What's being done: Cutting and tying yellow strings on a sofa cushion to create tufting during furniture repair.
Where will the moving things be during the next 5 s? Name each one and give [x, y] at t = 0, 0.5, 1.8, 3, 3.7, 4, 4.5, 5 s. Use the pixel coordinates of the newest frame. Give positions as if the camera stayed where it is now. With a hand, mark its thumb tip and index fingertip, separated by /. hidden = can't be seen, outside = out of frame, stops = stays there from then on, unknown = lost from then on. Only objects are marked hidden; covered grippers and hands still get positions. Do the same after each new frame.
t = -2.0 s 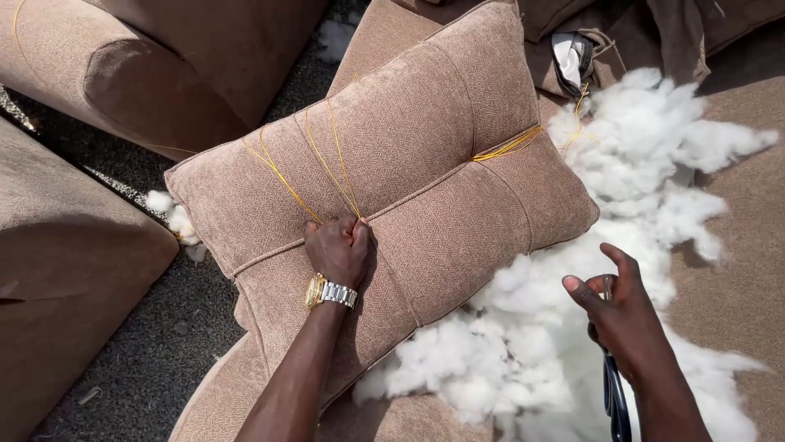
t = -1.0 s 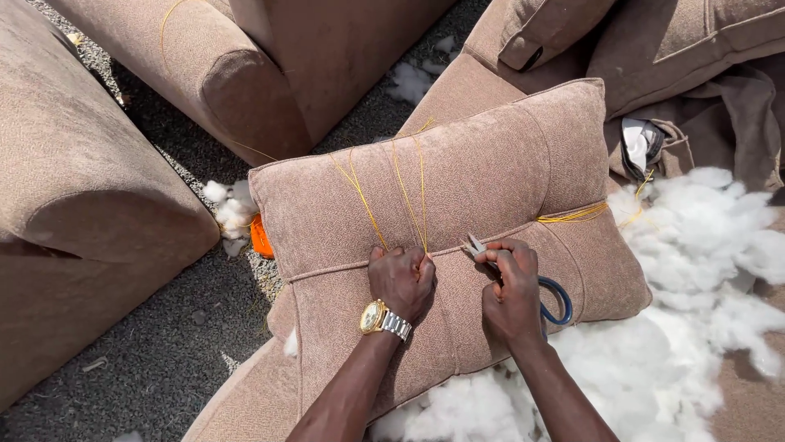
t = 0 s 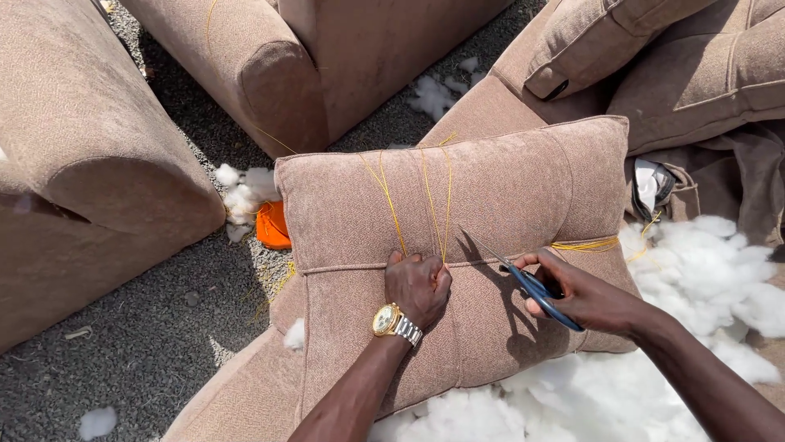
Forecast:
blue-handled scissors: [525, 280] [503, 280] [527, 109] [609, 370] [563, 389] outside [441, 216] [397, 210]
yellow tufting string: [420, 227] [421, 225] [426, 226] [426, 225] [425, 228] [430, 229] [416, 230] [393, 233]
left hand: [444, 269]/[432, 283] [442, 269]/[438, 286] [446, 269]/[434, 285] [435, 255]/[434, 277] [432, 259]/[422, 285] [437, 259]/[424, 283] [440, 268]/[428, 287] [435, 272]/[430, 294]
right hand: [522, 306]/[514, 272] [505, 303]/[489, 286] [530, 88]/[521, 118] [481, 269]/[482, 252] [543, 409]/[563, 405] outside [453, 253]/[453, 205] [400, 229]/[405, 197]

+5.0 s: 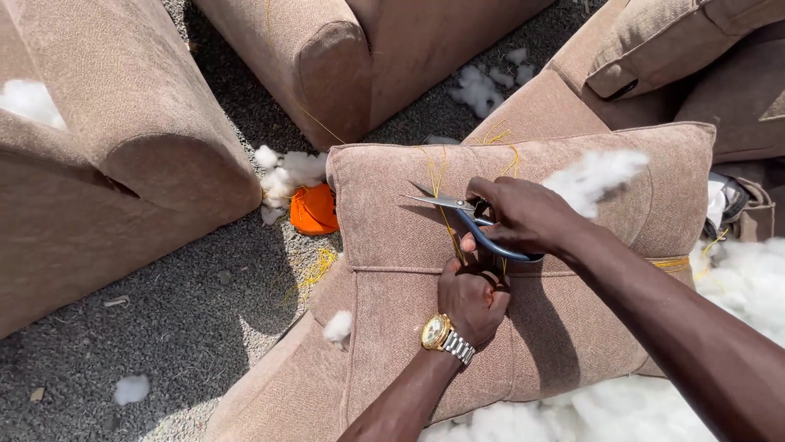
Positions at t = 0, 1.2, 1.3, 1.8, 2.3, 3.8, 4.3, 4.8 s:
blue-handled scissors: [466, 214] [732, 386] [707, 406] [666, 410] stops
yellow tufting string: [451, 236] [488, 243] [489, 239] [497, 243] [497, 234] [541, 294] [497, 268] [525, 276]
left hand: [495, 282]/[487, 304] [502, 275]/[491, 300] [502, 273]/[487, 296] [494, 264]/[498, 285] [502, 252]/[507, 275] [493, 271]/[494, 292] [432, 180]/[438, 202] [460, 200]/[462, 226]
right hand: [465, 234]/[471, 200] [690, 397]/[724, 404] [679, 411]/[714, 413] [512, 286]/[517, 274] [501, 274]/[502, 280] [561, 278]/[558, 279] [533, 289]/[536, 291] [557, 281]/[565, 284]

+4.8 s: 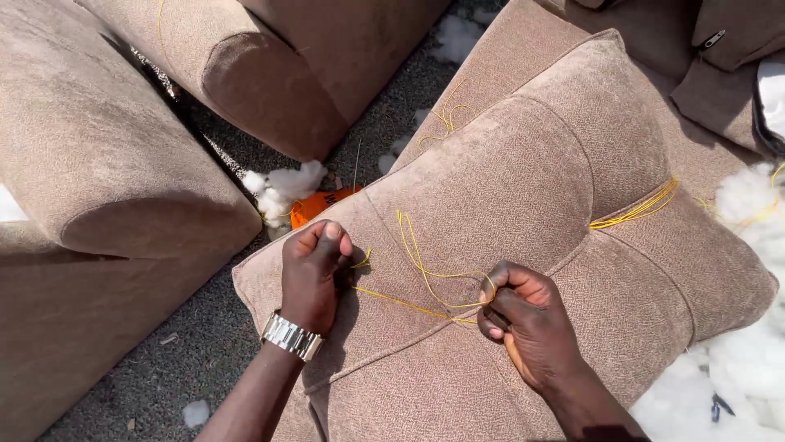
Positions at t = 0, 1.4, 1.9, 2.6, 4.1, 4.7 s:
brown tufted sofa cushion: [515, 270] hidden [467, 303] [474, 268] stops
yellow tufting string: [435, 301] hidden [566, 226] [496, 186] [493, 237] [507, 252]

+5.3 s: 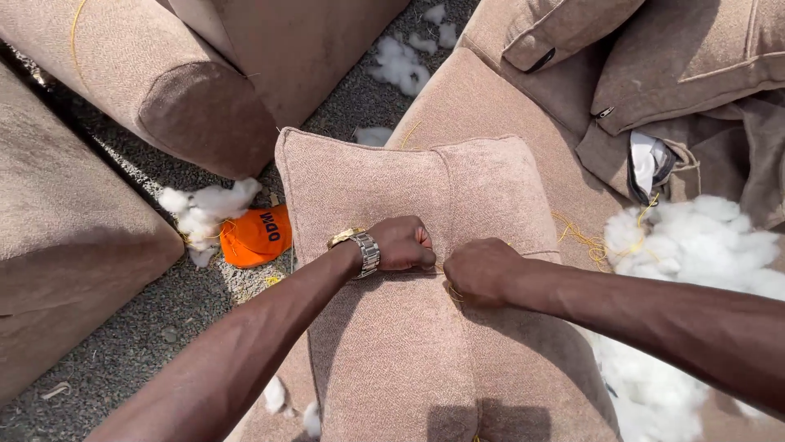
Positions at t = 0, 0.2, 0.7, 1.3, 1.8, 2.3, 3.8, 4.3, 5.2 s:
yellow tufting string: [449, 285] [443, 277] [457, 241] [459, 262] [466, 274] [467, 304] [469, 342] [478, 368] [496, 373]
left hand: [429, 264]/[415, 267] [426, 263]/[410, 266] [428, 263]/[411, 262] [431, 259]/[410, 261] [435, 247]/[414, 259] [437, 264]/[419, 272] [443, 275]/[414, 251] [464, 265]/[453, 256] [472, 276]/[465, 285]
right hand: [462, 279]/[471, 287] [454, 288]/[467, 289] [486, 216]/[479, 232] [482, 242]/[475, 258] [486, 294]/[488, 312] [509, 323]/[502, 334] [509, 388]/[497, 398] [534, 402]/[516, 410] [545, 416]/[524, 422]

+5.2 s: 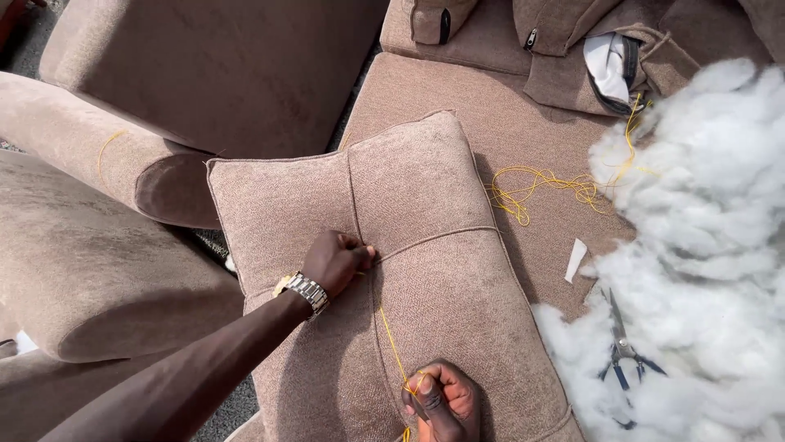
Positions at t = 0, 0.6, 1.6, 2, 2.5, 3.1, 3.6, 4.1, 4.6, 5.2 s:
yellow tufting string: [392, 341] [383, 308] [380, 321] [369, 292] [332, 241] [311, 227] [331, 244] [353, 238] [347, 243] [315, 263]
left hand: [376, 253]/[370, 263] [360, 184]/[350, 197] [360, 253]/[362, 257] [341, 238]/[342, 248] [318, 233]/[316, 244] [290, 207]/[292, 221] [294, 261]/[306, 242] [325, 236]/[321, 241] [353, 196]/[356, 203] [361, 188]/[357, 196]
right hand: [424, 376]/[416, 388] [434, 378]/[421, 385] [424, 365]/[416, 374] [419, 317]/[413, 319] [367, 195]/[363, 208] [324, 225]/[330, 237] [374, 225]/[374, 230] [376, 208]/[366, 211] [369, 223]/[363, 210] [226, 331]/[227, 329]

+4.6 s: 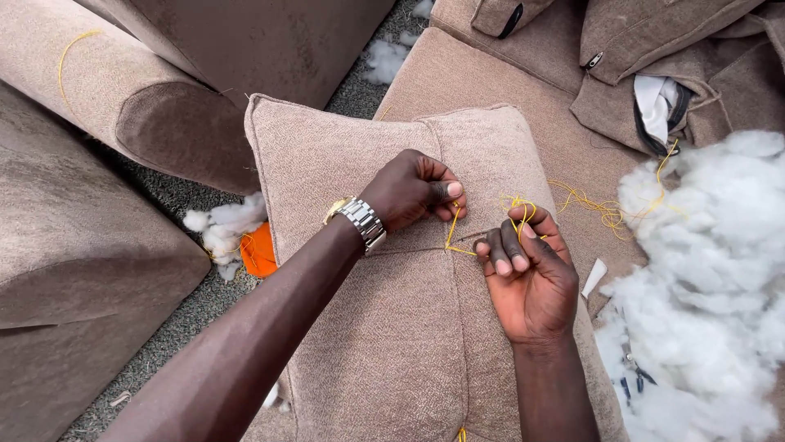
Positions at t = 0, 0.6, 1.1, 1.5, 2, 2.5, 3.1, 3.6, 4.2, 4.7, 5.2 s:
brown tufted sofa cushion: [429, 289] [429, 289] [429, 289] [429, 289] [433, 275] [387, 245] [440, 243] [410, 256] [414, 249] stops
yellow tufting string: [464, 246] [428, 264] [451, 235] [448, 204] [440, 203] [463, 184] [331, 276] [362, 229] [386, 220] [401, 251] [392, 269]
left hand: [465, 192]/[465, 200] [453, 181]/[456, 191] [443, 185]/[440, 204] [461, 133]/[458, 152] [389, 116]/[368, 90] [206, 60]/[181, 34] [214, 397]/[200, 362] [366, 256]/[362, 239] [357, 218]/[355, 220] [336, 239]/[337, 240] [339, 245]/[325, 268]
right hand: [521, 233]/[511, 216] [356, 342]/[339, 337] [501, 256]/[496, 233] [474, 228]/[479, 200] [472, 220]/[457, 240] [532, 180]/[538, 224] [368, 260]/[391, 289] [370, 214]/[377, 232] [416, 210]/[407, 179] [525, 283]/[534, 277] [491, 292]/[491, 293]

